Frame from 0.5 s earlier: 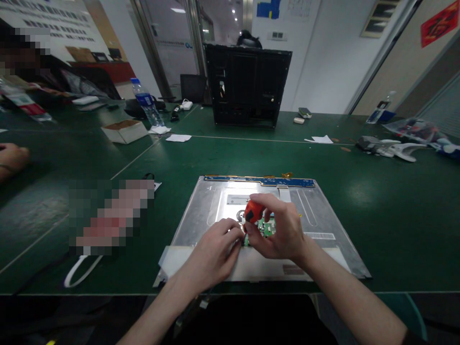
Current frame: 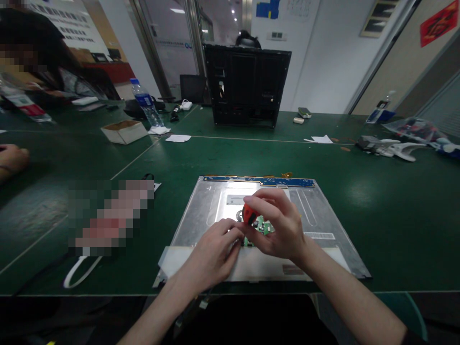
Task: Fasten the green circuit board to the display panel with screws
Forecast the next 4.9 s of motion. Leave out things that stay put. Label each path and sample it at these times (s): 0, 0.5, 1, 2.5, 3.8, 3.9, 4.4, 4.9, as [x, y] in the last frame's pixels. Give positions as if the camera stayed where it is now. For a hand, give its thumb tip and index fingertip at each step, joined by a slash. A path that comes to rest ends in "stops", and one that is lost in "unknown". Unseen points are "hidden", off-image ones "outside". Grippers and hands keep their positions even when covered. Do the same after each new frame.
right hand: [243, 223]/[244, 205] [246, 225]/[243, 196] [246, 221]/[242, 195] [243, 221]/[239, 198] [240, 228]/[240, 203] [241, 224]/[237, 200] [243, 226]/[241, 199] [251, 223]/[246, 196]

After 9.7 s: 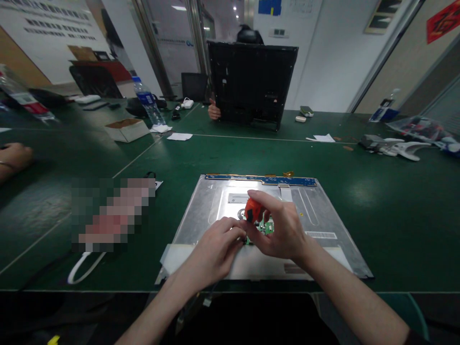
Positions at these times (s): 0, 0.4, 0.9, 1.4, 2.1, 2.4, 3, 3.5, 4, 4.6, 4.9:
orange and black screwdriver: [252, 212] [255, 214] [264, 207] [290, 187] [305, 171] [298, 174] [307, 172] [313, 169] [312, 170] [315, 169] [315, 172]
left hand: [239, 241]/[247, 242] [239, 241]/[244, 246] [235, 241]/[243, 241] [232, 228]/[235, 226] [240, 200]/[243, 199] [246, 201]/[245, 203] [258, 176]/[256, 179] [281, 208]/[285, 213] [282, 212]/[284, 216] stops
right hand: [245, 222]/[247, 195] [249, 224]/[252, 196] [256, 214]/[270, 187] [279, 190]/[301, 182] [302, 166]/[313, 166] [294, 173]/[306, 171] [310, 165]/[319, 168] [317, 162]/[325, 166] [313, 164]/[321, 167] [317, 162]/[323, 166] [322, 159]/[323, 163]

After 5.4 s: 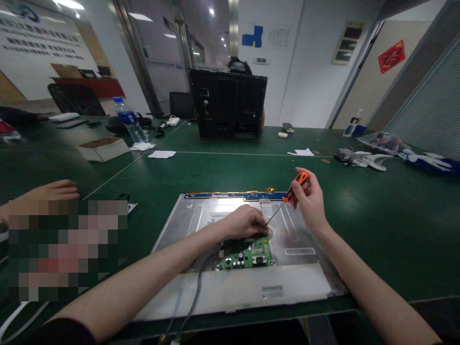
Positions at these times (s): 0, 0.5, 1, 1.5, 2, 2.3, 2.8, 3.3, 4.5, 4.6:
orange and black screwdriver: [293, 191] [288, 201] [284, 203] [282, 204] [279, 202] stops
right hand: [291, 181]/[295, 172] [284, 199]/[291, 175] [278, 203]/[283, 177] [276, 204]/[282, 178] [273, 209]/[281, 182] [273, 209]/[279, 180] [272, 209]/[278, 180] [270, 209]/[281, 179] [274, 211]/[280, 181] [275, 211]/[280, 181]

